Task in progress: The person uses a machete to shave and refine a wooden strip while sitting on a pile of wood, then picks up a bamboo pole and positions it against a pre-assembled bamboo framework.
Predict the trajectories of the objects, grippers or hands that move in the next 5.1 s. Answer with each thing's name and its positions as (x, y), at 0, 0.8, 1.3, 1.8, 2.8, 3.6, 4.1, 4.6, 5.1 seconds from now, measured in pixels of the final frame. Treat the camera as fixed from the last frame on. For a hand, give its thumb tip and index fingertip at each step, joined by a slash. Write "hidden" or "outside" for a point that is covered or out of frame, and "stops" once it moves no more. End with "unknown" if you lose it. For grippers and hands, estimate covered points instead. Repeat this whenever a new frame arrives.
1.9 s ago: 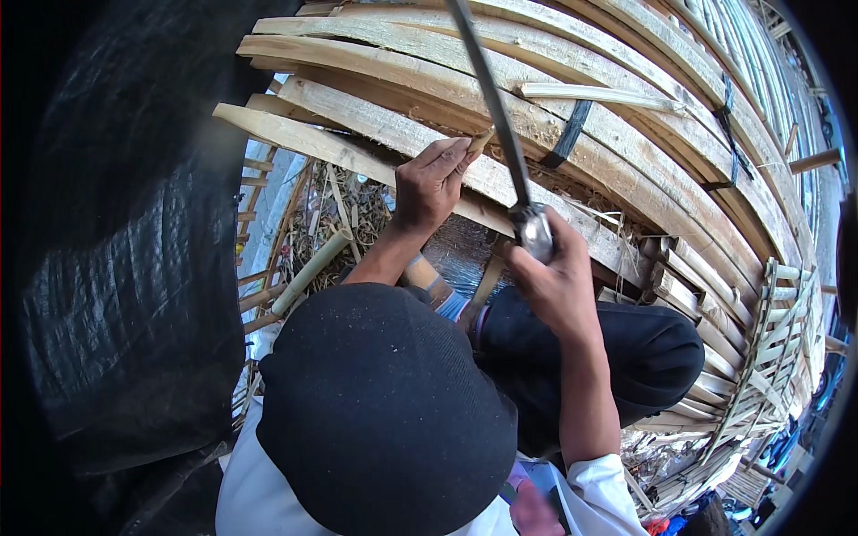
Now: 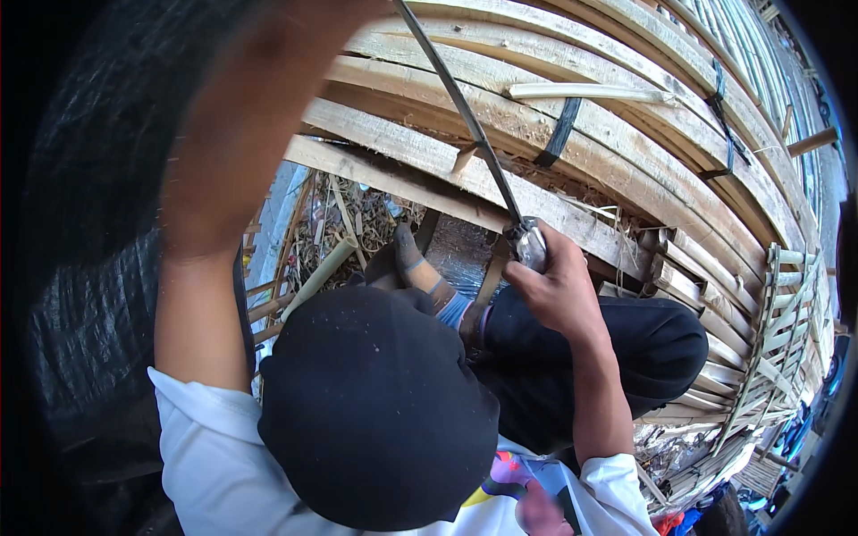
machete: (480, 138) (521, 128) (500, 138) (447, 148) (456, 148) (439, 149) (437, 149) (392, 155) (431, 159)
short wooden strip: (464, 159) (464, 159) (464, 159) (464, 159) (464, 159) (455, 164) (450, 170) (389, 166) (380, 159)
left hand: (642, 42)/outside (598, 44)/(597, 24) unknown
right hand: (513, 267)/(525, 256) (539, 241)/(552, 242) (523, 258)/(536, 259) (493, 267)/(500, 255) (497, 250)/(510, 249) (486, 254)/(493, 247) (487, 255)/(492, 245) (459, 253)/(470, 225) (474, 252)/(484, 232)

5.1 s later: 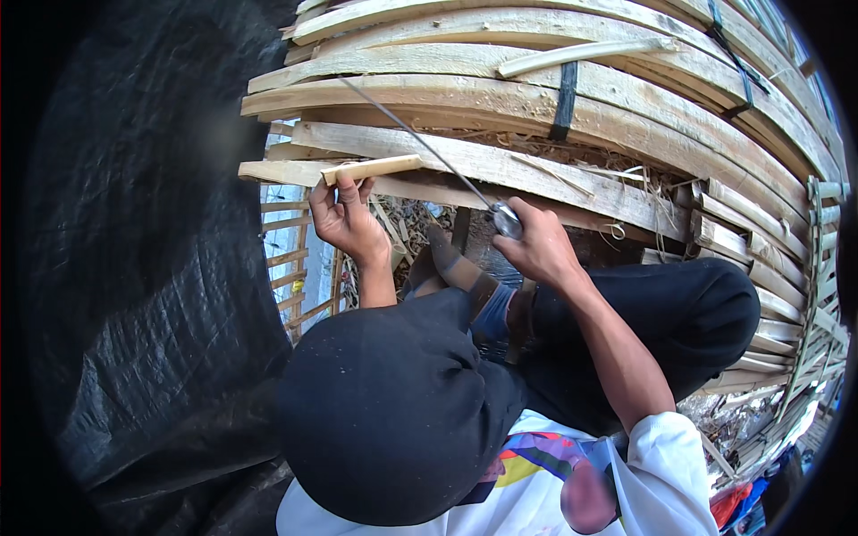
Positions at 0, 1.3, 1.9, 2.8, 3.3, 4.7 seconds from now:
machete: (436, 154) (498, 97) (516, 98) (498, 87) (599, 55) (671, 41)
short wooden strip: (371, 169) (468, 207) (481, 208) (374, 159) (317, 137) (494, 159)
left hand: (343, 179)/(336, 174) (464, 164)/(474, 171) (489, 172)/(489, 176) (416, 158)/(432, 163) (322, 136)/(325, 122) (507, 191)/(516, 155)
right hand: (500, 239)/(507, 216) (500, 205)/(517, 186) (514, 198)/(528, 183) (506, 214)/(521, 197) (571, 163)/(592, 144) (699, 107)/(711, 96)

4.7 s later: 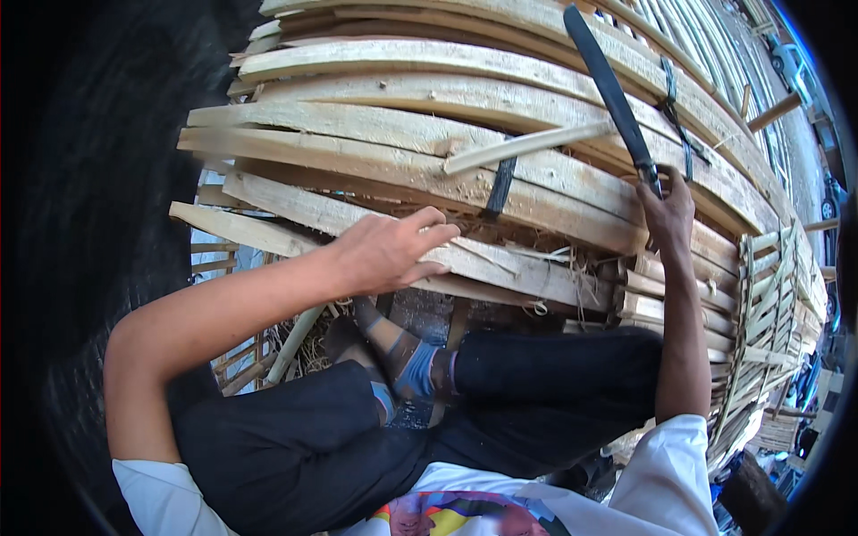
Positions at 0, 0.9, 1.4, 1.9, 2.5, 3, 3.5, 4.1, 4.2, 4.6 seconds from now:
machete: (623, 118) (623, 128) (606, 122) stops
short wooden strip: (426, 233) (420, 217) (447, 250) (444, 272) hidden hidden hidden (320, 460) (319, 458) (328, 459)
long pale bamboo slat: (530, 142) (530, 142) (530, 142) (530, 142) (536, 153) (537, 99) (403, 219) (329, 297) stops
left hand: (438, 272)/(449, 235) (413, 220)/(419, 209) (447, 267)/(457, 238) (429, 260)/(434, 254) (227, 314)/(223, 304) (343, 416)/(343, 413) (339, 465)/(328, 465) (343, 457)/(325, 460) (344, 457)/(324, 460) (352, 459)/(333, 464)
right hand: (639, 183)/(653, 170) (641, 187)/(652, 174) (564, 211)/(568, 190) (564, 205)/(566, 181) (567, 156)/(555, 128) (540, 131)/(523, 95) (296, 225)/(265, 198) (306, 246)/(268, 216) (304, 242)/(267, 216) (308, 234)/(275, 209)

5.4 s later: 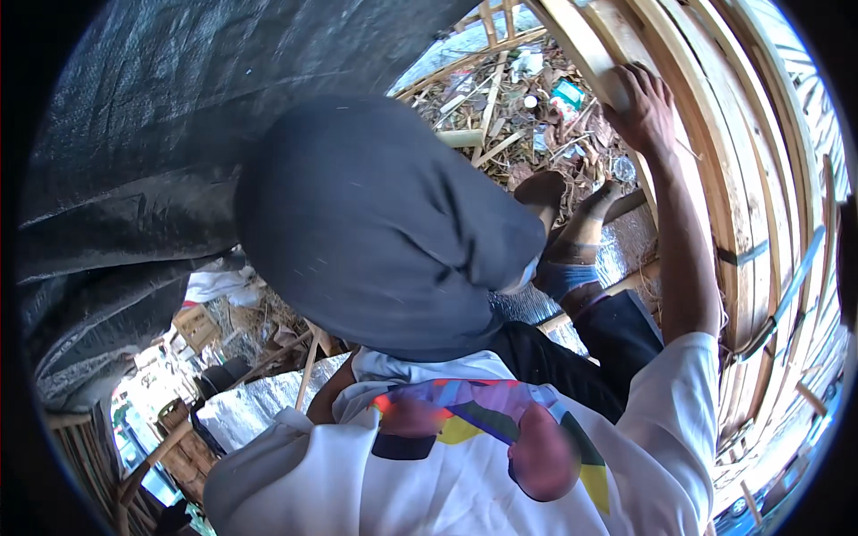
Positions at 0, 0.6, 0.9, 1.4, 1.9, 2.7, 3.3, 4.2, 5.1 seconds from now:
machete: (788, 297) (788, 297) (788, 297) (788, 297) (788, 297) (788, 297) (788, 297) (788, 297) (743, 364)
short wooden strip: hidden hidden hidden hidden hidden (382, 115) hidden (555, 274) (424, 272)
bamboo pole: (456, 138) (456, 138) (456, 138) (427, 126) (416, 130) (513, 139) (745, 511) (579, 514) (582, 512)
left hand: (390, 274)/(368, 263) (380, 277)/(364, 268) (356, 260)/(345, 252) (454, 133)/(459, 128) (467, 152)/(472, 151) (408, 112)/(400, 101) unknown
right hand: (607, 104)/(614, 64) (604, 101)/(613, 62) (606, 110)/(614, 67) (604, 132)/(607, 77) (601, 111)/(608, 96) (516, 148)/(585, 73) (732, 465)/(760, 483) (605, 465)/(606, 479) (699, 377)/(701, 373)

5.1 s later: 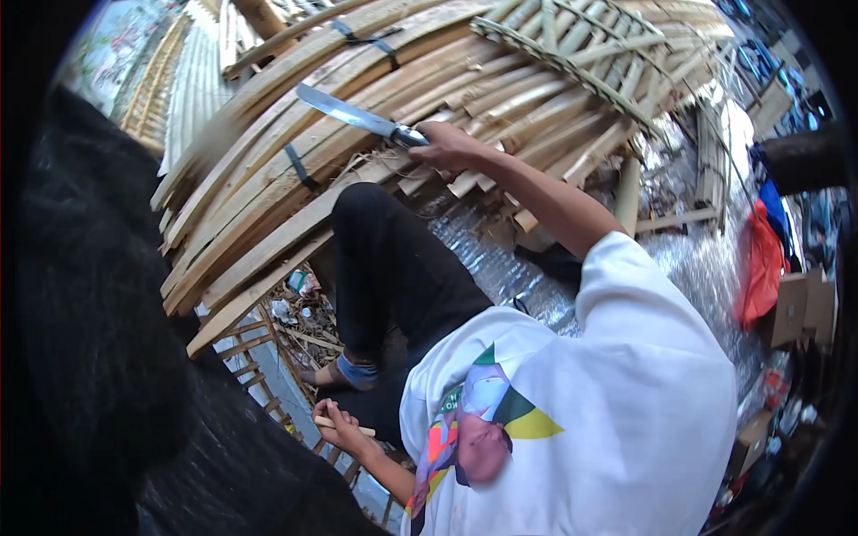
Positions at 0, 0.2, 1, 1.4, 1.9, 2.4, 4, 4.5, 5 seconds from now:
machete: (369, 122) (519, 111) (670, 211) stops
short wooden strip: (345, 426) (325, 404) (327, 365) (336, 389) (333, 388) (330, 348) hidden (359, 298) (353, 357)
bamboo lattice framework: (576, 47) (576, 47) (576, 47) (579, 26) (557, 12) outside (306, 116) (287, 109) (286, 111)
left hand: (326, 401)/(323, 400) (315, 370)/(312, 369) (335, 344)/(333, 343) (339, 369)/(338, 370) (335, 371)/(335, 371) (334, 329)/(333, 330) (295, 239)/(310, 234) (349, 265)/(350, 265) (342, 331)/(342, 331)
right hand: (416, 153)/(424, 144) (563, 191)/(568, 176) (646, 172)/(664, 164) (625, 122)/(641, 101) (585, 81)/(598, 67) (519, 58)/(543, 48) outside (366, 94)/(360, 66) (375, 164)/(360, 141)

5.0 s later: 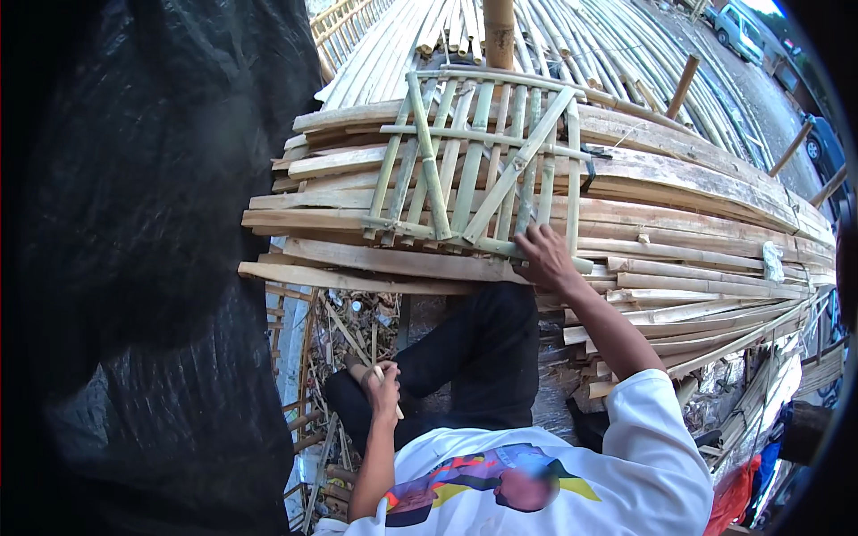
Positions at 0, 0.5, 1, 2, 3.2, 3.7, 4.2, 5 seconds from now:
short wooden strip: (387, 391) (395, 363) (369, 195) hidden (487, 197) (483, 197) stops
bamboo lattice framework: (480, 161) (485, 151) (484, 155) (492, 137) (491, 144) stops
left hand: (394, 367)/(394, 366) (402, 331)/(402, 333) (389, 188)/(374, 188) (405, 188)/(396, 182) (509, 207)/(506, 175) (513, 206)/(496, 172) (512, 206)/(489, 190) (506, 227)/(492, 196)
right hand: (519, 263)/(522, 237) (541, 242)/(548, 214) (550, 224)/(565, 201) (559, 195)/(583, 177) (496, 301)/(504, 287) stops

